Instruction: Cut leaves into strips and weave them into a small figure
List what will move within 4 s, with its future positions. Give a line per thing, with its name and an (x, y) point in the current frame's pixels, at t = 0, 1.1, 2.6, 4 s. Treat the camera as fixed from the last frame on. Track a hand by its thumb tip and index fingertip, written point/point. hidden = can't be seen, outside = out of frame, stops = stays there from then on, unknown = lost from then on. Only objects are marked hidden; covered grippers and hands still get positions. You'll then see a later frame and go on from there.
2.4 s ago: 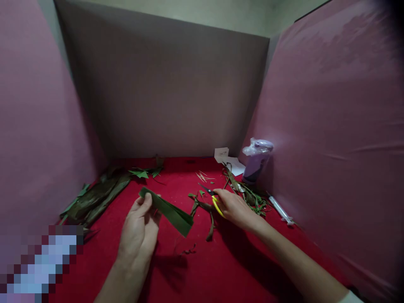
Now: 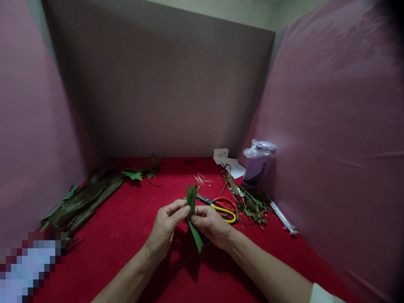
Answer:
bunch of long green leaf strips: (193, 217) (194, 213) (202, 207) (187, 217)
pair of green leaf strips: (191, 217) (190, 213) (202, 209) (180, 217)
left hand: (190, 208)/(194, 210) (193, 212)/(194, 205) (206, 228)/(198, 221) (191, 209)/(189, 208)
right hand: (192, 219)/(188, 219) (189, 217)/(191, 217) (201, 202)/(201, 210) (187, 217)/(192, 225)

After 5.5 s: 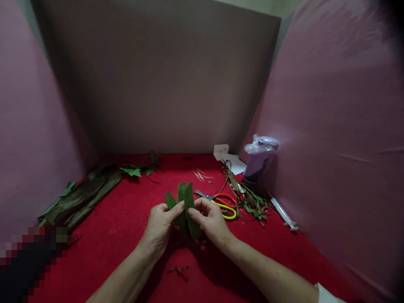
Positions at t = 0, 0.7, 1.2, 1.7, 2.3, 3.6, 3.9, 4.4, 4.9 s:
pair of green leaf strips: (177, 211) (181, 217) (180, 218) (180, 220) (181, 217) (186, 212) stops
right hand: (189, 210)/(191, 212) (189, 211)/(191, 213) (189, 210)/(194, 214) (187, 213)/(188, 215) (186, 216)/(184, 218) (190, 210)/(188, 207) stops

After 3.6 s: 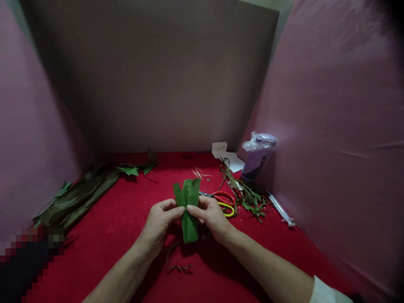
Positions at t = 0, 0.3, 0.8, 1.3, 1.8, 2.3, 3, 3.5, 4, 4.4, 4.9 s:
pair of green leaf strips: (182, 210) (183, 210) (185, 212) (184, 212) (184, 212) (183, 213) (184, 213) (164, 201) (162, 197) stops
left hand: (187, 208)/(188, 206) (187, 206)/(190, 205) (188, 205)/(191, 205) (187, 204)/(189, 206) (187, 205)/(189, 205) (186, 204)/(189, 205) (186, 203)/(189, 204) (168, 193)/(166, 192) (162, 191)/(154, 180) (187, 205)/(187, 211) (187, 205)/(188, 209)
right hand: (187, 208)/(185, 205) (187, 209)/(185, 205) (186, 209)/(185, 207) (186, 212)/(183, 207) (186, 215)/(184, 210) (184, 215)/(183, 208) (189, 205)/(187, 201) (190, 203)/(192, 204) (187, 211)/(188, 207) (186, 211)/(188, 208) (188, 207)/(192, 214)

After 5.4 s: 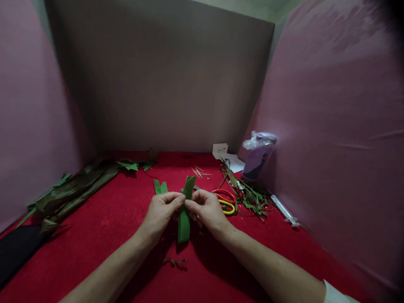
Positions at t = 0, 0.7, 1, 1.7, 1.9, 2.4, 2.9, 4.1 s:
right hand: (185, 201)/(192, 205) (187, 196)/(194, 202) (188, 196)/(192, 198) (191, 203)/(184, 200) (191, 202)/(184, 200) (191, 201)/(184, 200) (190, 202)/(181, 200) (187, 199)/(187, 202)

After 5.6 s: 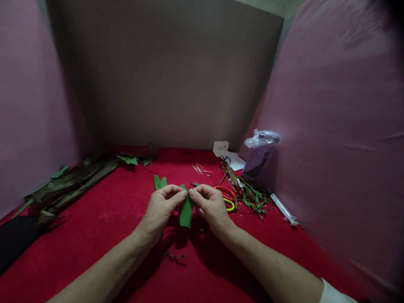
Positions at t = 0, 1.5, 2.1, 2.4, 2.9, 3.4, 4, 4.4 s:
scissors with red and yellow handles: (223, 198) (223, 198) (223, 198) (223, 198) (223, 198) (218, 193) (215, 190) (209, 196)
bunch of long green leaf strips: (186, 208) (188, 202) (188, 197) (187, 199) (187, 202) (186, 199) (176, 193) (167, 188)
left hand: (189, 191)/(187, 196) (193, 198)/(189, 199) (185, 187)/(184, 189) (192, 196)/(187, 196) (192, 197)/(187, 200) (188, 194)/(186, 196) (179, 190)/(179, 191) (169, 185)/(169, 185)
right hand: (190, 190)/(193, 198) (195, 185)/(197, 192) (195, 185)/(198, 193) (193, 187)/(196, 195) (193, 186)/(195, 193) (203, 175)/(200, 181) (217, 193)/(213, 181) (207, 208)/(199, 192)

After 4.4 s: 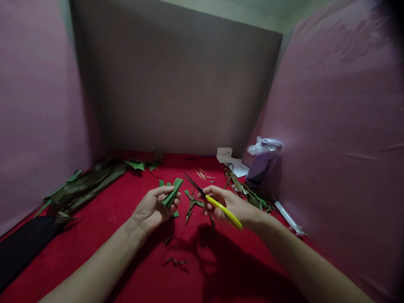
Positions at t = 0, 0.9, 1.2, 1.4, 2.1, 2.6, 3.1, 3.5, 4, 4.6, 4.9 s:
scissors with red and yellow handles: (211, 201) (217, 216) (218, 216) (218, 216) (220, 215) (223, 201) (227, 208) stops
bunch of long green leaf strips: (173, 193) (178, 193) (180, 195) (184, 198) (188, 199) (186, 199) (186, 198) (187, 198) (187, 197) (192, 201) (193, 201)
left hand: (175, 190)/(174, 190) (177, 190)/(181, 190) (180, 191)/(183, 191) (186, 192)/(186, 195) (191, 193)/(187, 199) (188, 192)/(185, 197) (189, 193)/(188, 194) (189, 193)/(188, 196) (189, 193)/(189, 195) (194, 199)/(193, 201) (194, 200)/(191, 199)
right hand: (210, 213)/(203, 198) (220, 215)/(203, 220) (221, 211)/(204, 219) (221, 207)/(204, 218) (224, 209)/(207, 214) (222, 204)/(222, 201) (190, 197)/(193, 198) (191, 192)/(195, 198) (190, 198)/(191, 203) (196, 200)/(198, 208) (198, 199)/(196, 207)

